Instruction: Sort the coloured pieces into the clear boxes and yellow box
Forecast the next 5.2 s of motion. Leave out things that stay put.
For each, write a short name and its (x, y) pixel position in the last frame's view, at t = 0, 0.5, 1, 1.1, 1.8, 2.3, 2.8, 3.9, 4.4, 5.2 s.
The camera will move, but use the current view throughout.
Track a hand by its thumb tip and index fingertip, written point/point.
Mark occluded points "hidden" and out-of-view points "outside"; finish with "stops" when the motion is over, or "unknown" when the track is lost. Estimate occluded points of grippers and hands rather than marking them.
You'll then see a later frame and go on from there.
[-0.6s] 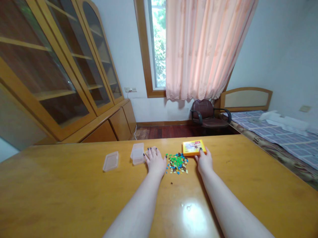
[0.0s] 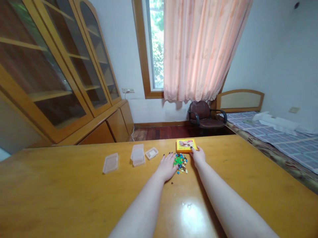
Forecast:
yellow box with picture lid: (186, 145) (177, 145) (176, 145) (176, 145) (172, 149) stops
pile of small coloured pieces: (179, 163) (179, 163) (176, 164) (175, 164) (174, 165) (177, 167) (174, 165) (167, 165) (167, 164) (178, 171)
left hand: (178, 166)/(177, 155) (178, 167)/(178, 156) (168, 158)/(170, 155) (168, 158)/(169, 153) (170, 159)/(169, 151) (171, 160)/(168, 150) (170, 157)/(165, 150) (164, 158)/(167, 150) (164, 160)/(167, 150) (168, 164)/(167, 160)
right hand: (192, 147)/(195, 145) (183, 148)/(186, 146) (183, 153)/(181, 152) (180, 155)/(178, 153) (178, 158)/(175, 153) (180, 155)/(180, 149) (175, 164)/(178, 157) (168, 170)/(168, 159) (170, 167)/(172, 167) (181, 158)/(179, 160)

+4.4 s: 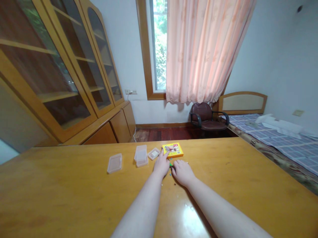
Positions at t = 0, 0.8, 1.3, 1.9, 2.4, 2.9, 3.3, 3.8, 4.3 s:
yellow box with picture lid: (172, 150) (173, 150) (175, 149) (176, 148) (175, 149) (179, 151) stops
pile of small coloured pieces: (171, 165) (179, 171) (179, 170) (181, 171) (182, 172) (185, 173) (186, 173) (187, 170) (181, 172)
left hand: (167, 161)/(169, 151) (170, 165)/(169, 161) (174, 169)/(171, 160) (179, 171)/(173, 161) (180, 172)/(177, 161) (191, 183)/(187, 165) (188, 176)/(187, 169) (183, 170)/(181, 171) (178, 165)/(178, 166)
right hand: (173, 168)/(174, 168) (184, 159)/(181, 161) (181, 162)/(179, 156) (184, 157)/(182, 153) (182, 155)/(179, 149) (189, 155)/(185, 152) (187, 156)/(186, 151) (195, 157)/(190, 158) (189, 157)/(184, 159)

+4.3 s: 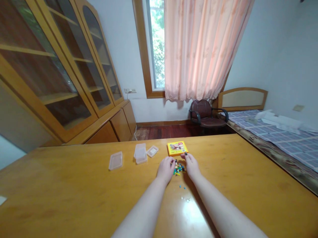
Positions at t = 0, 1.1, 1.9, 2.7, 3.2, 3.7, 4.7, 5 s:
pile of small coloured pieces: (178, 168) (172, 168) (177, 171) (175, 172) (172, 174) (170, 173) (167, 173) (167, 173)
left hand: (175, 162)/(176, 163) (169, 167)/(168, 158) (180, 179)/(178, 161) (173, 169)/(174, 168) (166, 163)/(169, 163) (166, 165)/(163, 157) (146, 158)/(140, 149) (143, 155)/(137, 147)
right hand: (185, 155)/(181, 156) (174, 172)/(174, 160) (184, 156)/(179, 154) (179, 158)/(173, 157) (181, 159)/(176, 158) (172, 163)/(172, 157) (180, 158)/(179, 154) (178, 160)/(177, 154)

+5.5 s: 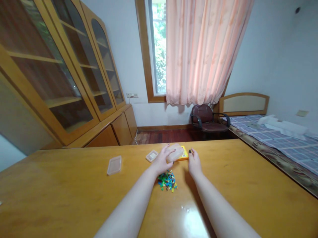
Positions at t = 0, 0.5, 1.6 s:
left hand: (171, 163)/(175, 151) (176, 161)/(172, 145) (155, 146)/(147, 136)
right hand: (189, 152)/(190, 148) (183, 151)/(184, 146) (183, 151)/(186, 145)

